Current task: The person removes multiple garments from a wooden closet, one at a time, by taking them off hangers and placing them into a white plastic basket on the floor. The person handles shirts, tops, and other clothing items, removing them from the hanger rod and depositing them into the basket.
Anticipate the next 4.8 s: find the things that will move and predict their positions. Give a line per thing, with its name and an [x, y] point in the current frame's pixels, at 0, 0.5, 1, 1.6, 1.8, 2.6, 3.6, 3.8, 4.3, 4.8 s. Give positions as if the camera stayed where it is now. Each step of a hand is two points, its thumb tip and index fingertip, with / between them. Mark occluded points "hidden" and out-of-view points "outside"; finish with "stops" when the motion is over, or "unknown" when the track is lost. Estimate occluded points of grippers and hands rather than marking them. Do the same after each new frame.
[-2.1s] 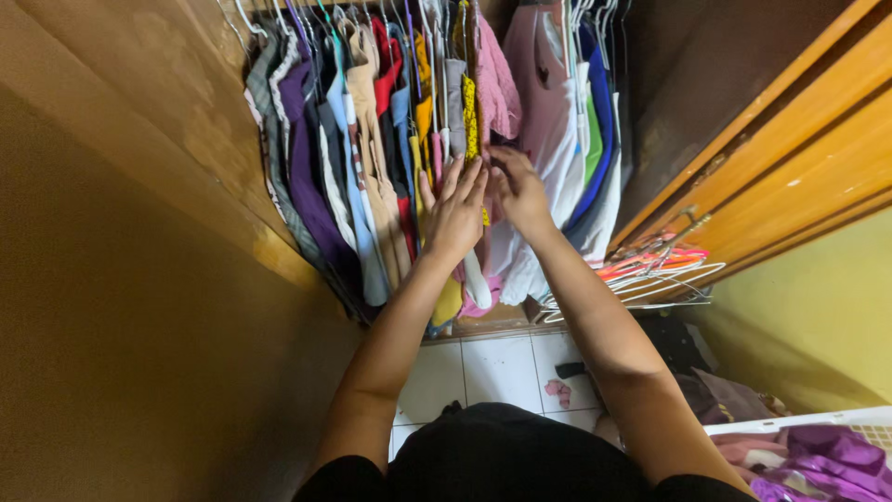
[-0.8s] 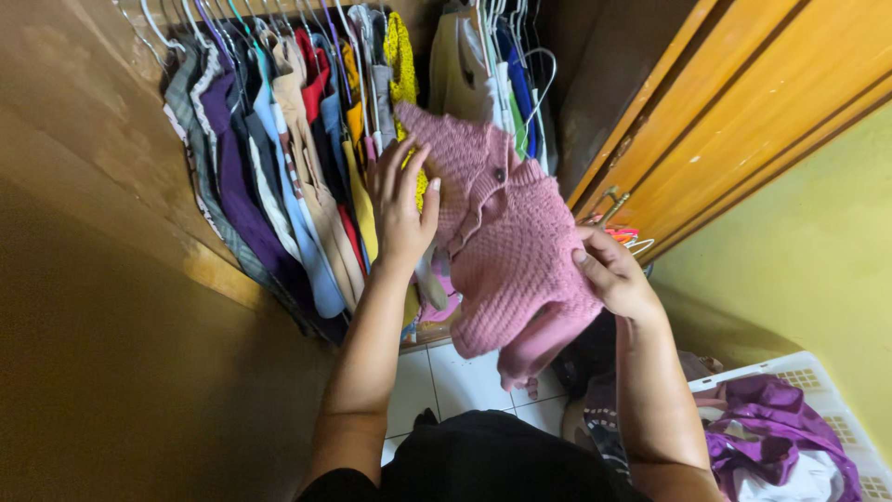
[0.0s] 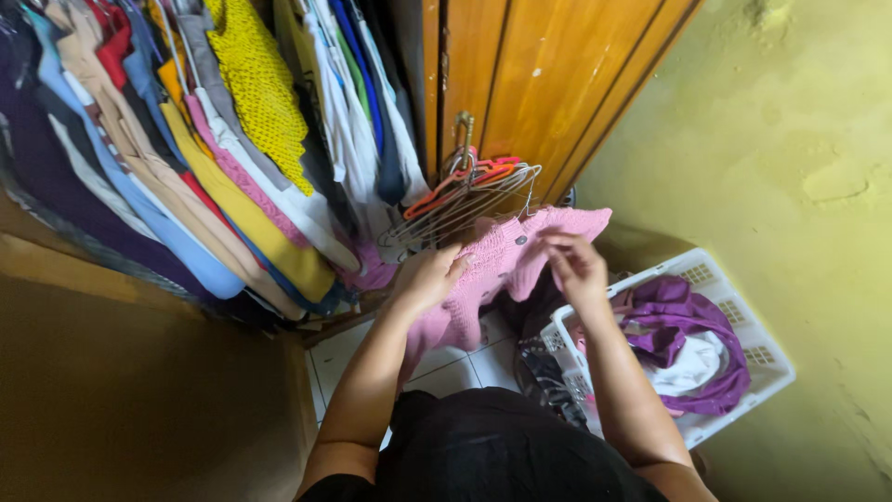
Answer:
pink knitted cardigan: [491, 268] [514, 271] [515, 274] [512, 277] [514, 280] [510, 273] [514, 268] stops
white wire hanger: [527, 209] [552, 224] [549, 231] [543, 231] [545, 233] [543, 231] [534, 227] [536, 227] [540, 230] [547, 236]
left hand: [468, 260]/[460, 254] [497, 272]/[486, 272] [497, 271]/[487, 271] [495, 268]/[489, 264] [498, 269]/[489, 267] [497, 272]/[487, 270] [490, 268]/[483, 266] [491, 267]/[485, 264] stops
right hand: [551, 253]/[549, 240] [540, 261]/[544, 244] [534, 266]/[532, 260] [544, 272]/[538, 260] [542, 271]/[538, 260] [535, 266]/[533, 253] [539, 262]/[541, 255] [547, 264]/[543, 259] [545, 269]/[541, 262] [534, 278]/[528, 270]

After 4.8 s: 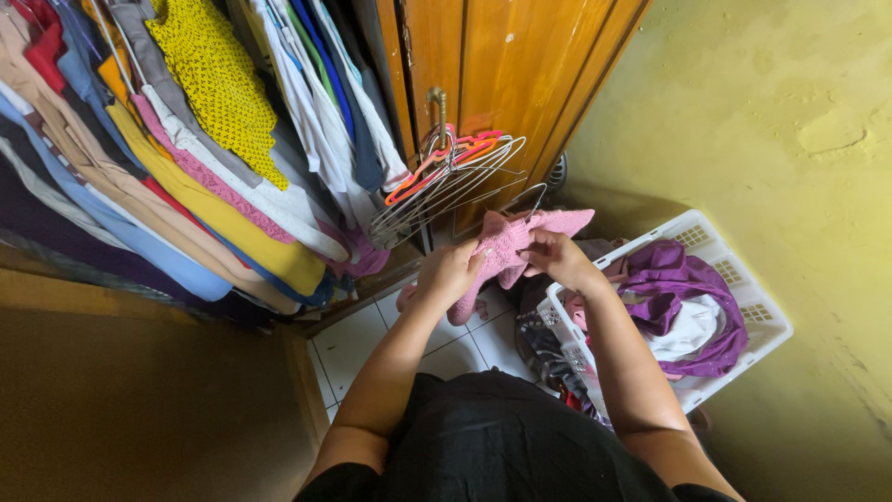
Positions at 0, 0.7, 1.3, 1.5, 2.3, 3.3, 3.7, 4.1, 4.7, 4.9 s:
pink knitted cardigan: [503, 251] [501, 256] [508, 255] [506, 262] [500, 259] [485, 250] [490, 258] [491, 242] [490, 240] [489, 235]
white wire hanger: [532, 211] [522, 206] [519, 207] [522, 211] [509, 212] [481, 193] [493, 206] [476, 199] [477, 201] [484, 201]
left hand: [483, 252]/[476, 250] [480, 248]/[475, 244] [497, 249]/[491, 232] [506, 246]/[498, 228] [490, 235]/[488, 225] [465, 217]/[466, 203] [498, 253]/[483, 218] [484, 243]/[475, 218] [481, 244]/[473, 216] [490, 242]/[481, 224]
right hand: [523, 255]/[516, 247] [533, 242]/[530, 238] [524, 241]/[524, 238] [520, 245]/[519, 240] [531, 248]/[524, 243] [511, 257]/[512, 256] [508, 251]/[504, 245] [505, 250]/[499, 245] [504, 247]/[505, 246] [496, 254]/[496, 248]

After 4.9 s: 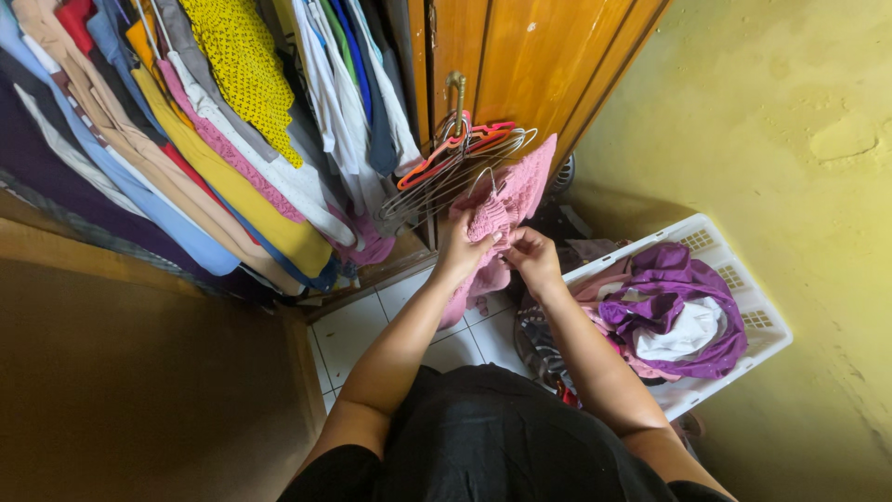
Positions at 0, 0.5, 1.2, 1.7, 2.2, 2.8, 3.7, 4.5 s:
pink knitted cardigan: [498, 227] [488, 233] [497, 236] [487, 245] [491, 234] [461, 241] [430, 272] [392, 266]
white wire hanger: [495, 194] [475, 184] [492, 199] [472, 186] [499, 206] [419, 182] [464, 208] [490, 154]
left hand: [498, 235]/[490, 216] [486, 231]/[473, 193] [503, 242]/[491, 210] [472, 216]/[466, 206] [482, 230]/[482, 219] [409, 198]/[401, 198] [445, 226]/[439, 220] [398, 230]/[397, 225]
right hand: [504, 247]/[504, 241] [516, 245]/[515, 240] [514, 250]/[509, 234] [520, 252]/[518, 245] [516, 218]/[538, 181] [566, 212]/[556, 184] [468, 217]/[460, 198] [487, 153]/[480, 132]

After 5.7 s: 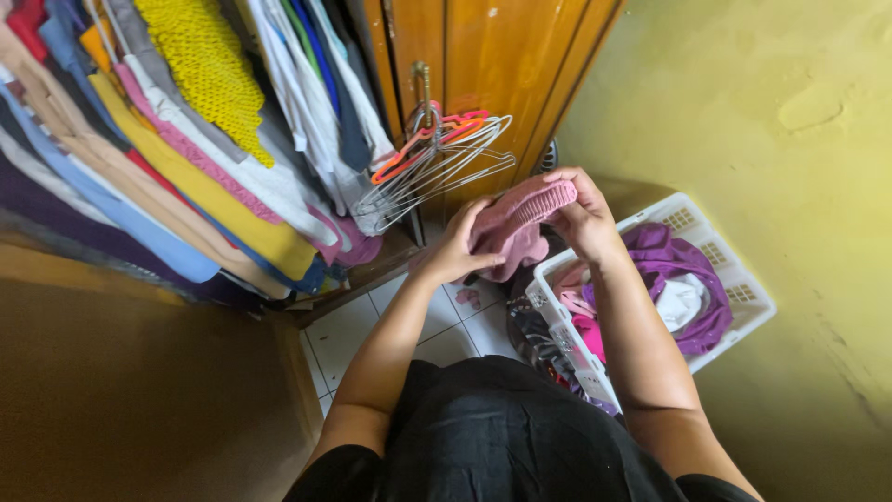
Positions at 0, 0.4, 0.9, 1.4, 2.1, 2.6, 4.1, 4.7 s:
pink knitted cardigan: [519, 223] [698, 198] [746, 244] [613, 308] stops
yellow dotted top: [206, 67] [206, 67] [206, 67] [206, 67] [206, 67] [206, 67] [331, 183] [364, 227]
white wire hanger: hidden hidden hidden hidden hidden hidden [265, 88] [345, 139]
left hand: [498, 257]/[482, 200] [606, 220]/[581, 174] [716, 224]/[728, 212] [581, 289]/[586, 245] [532, 256]/[546, 212] [312, 209]/[280, 160] [179, 179]/[138, 138] [237, 190]/[232, 173]
right hand: [556, 193]/[550, 177] [793, 224]/[779, 206] [694, 300]/[782, 260] [599, 362]/[613, 317] [552, 260]/[558, 222] [311, 185]/[293, 162] [366, 170]/[363, 161] [451, 181]/[442, 166]

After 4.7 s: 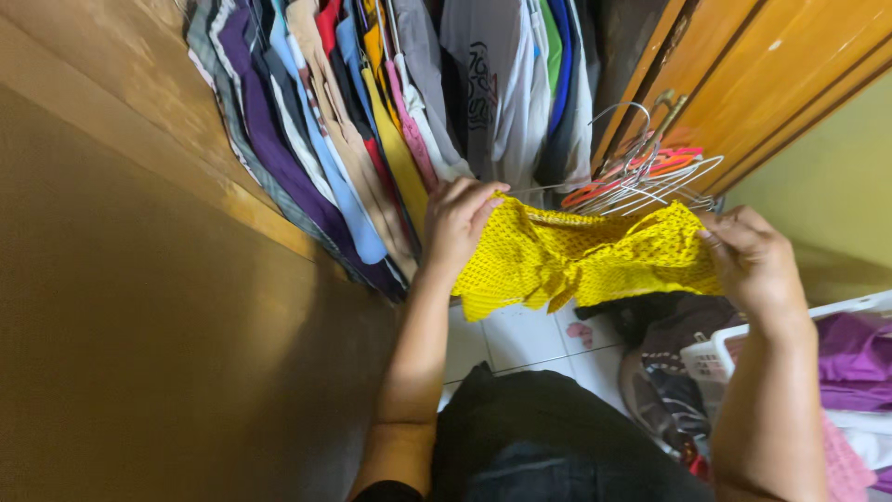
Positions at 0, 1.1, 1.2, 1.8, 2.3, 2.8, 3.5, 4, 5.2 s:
yellow dotted top: [578, 258] [661, 301] [650, 307] [627, 293] [564, 283] [551, 302] [574, 307] [694, 303] outside
white wire hanger: [613, 174] [707, 255] [720, 271] [722, 251] [717, 203] [678, 170] hidden hidden hidden
left hand: [498, 200]/[503, 185] [694, 265]/[691, 256] [708, 282]/[705, 271] [643, 268]/[639, 258] [572, 249]/[571, 239] [580, 263]/[583, 255] [605, 279]/[613, 268] [741, 297]/[747, 287] [885, 393]/outside
right hand: [700, 239]/[697, 221] [842, 284]/[853, 262] [754, 284]/[764, 261] [715, 244]/[720, 229] [715, 199]/[709, 195] [674, 171]/[668, 174] [608, 317]/[594, 293] [715, 321]/[723, 273] [827, 404]/[865, 389]

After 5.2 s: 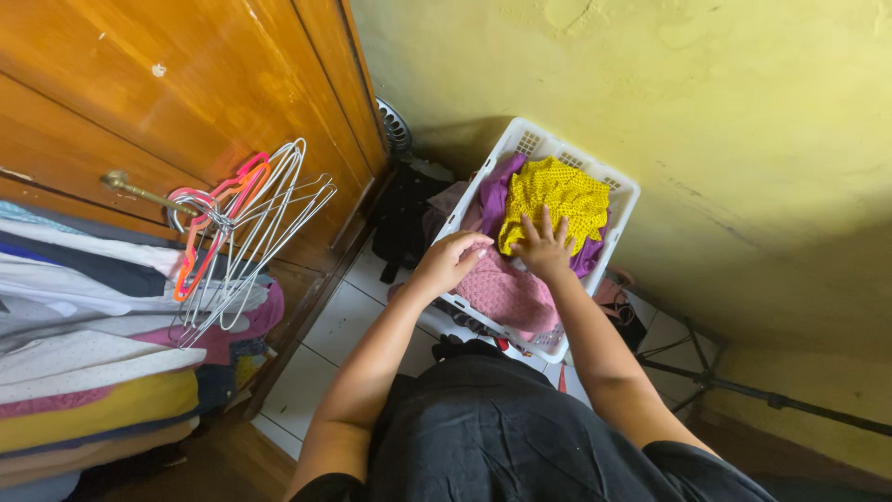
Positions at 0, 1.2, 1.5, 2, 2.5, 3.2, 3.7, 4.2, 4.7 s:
gray top: [70, 318] [70, 318] [70, 318] outside outside [176, 320] [262, 284] [295, 282] [280, 295]
white wire hanger: hidden hidden hidden outside outside [117, 228] [244, 209] [285, 211] [238, 263]
left hand: [484, 253]/[491, 240] [146, 362]/[130, 347] outside outside outside [5, 345]/outside [174, 311]/[174, 304] [213, 314]/[208, 309] [233, 300]/[227, 284]
right hand: [508, 249]/[521, 217] [196, 341]/[164, 339] outside outside outside [254, 218]/[243, 212] [294, 212]/[294, 180] [308, 210]/[291, 195] [271, 257]/[238, 254]

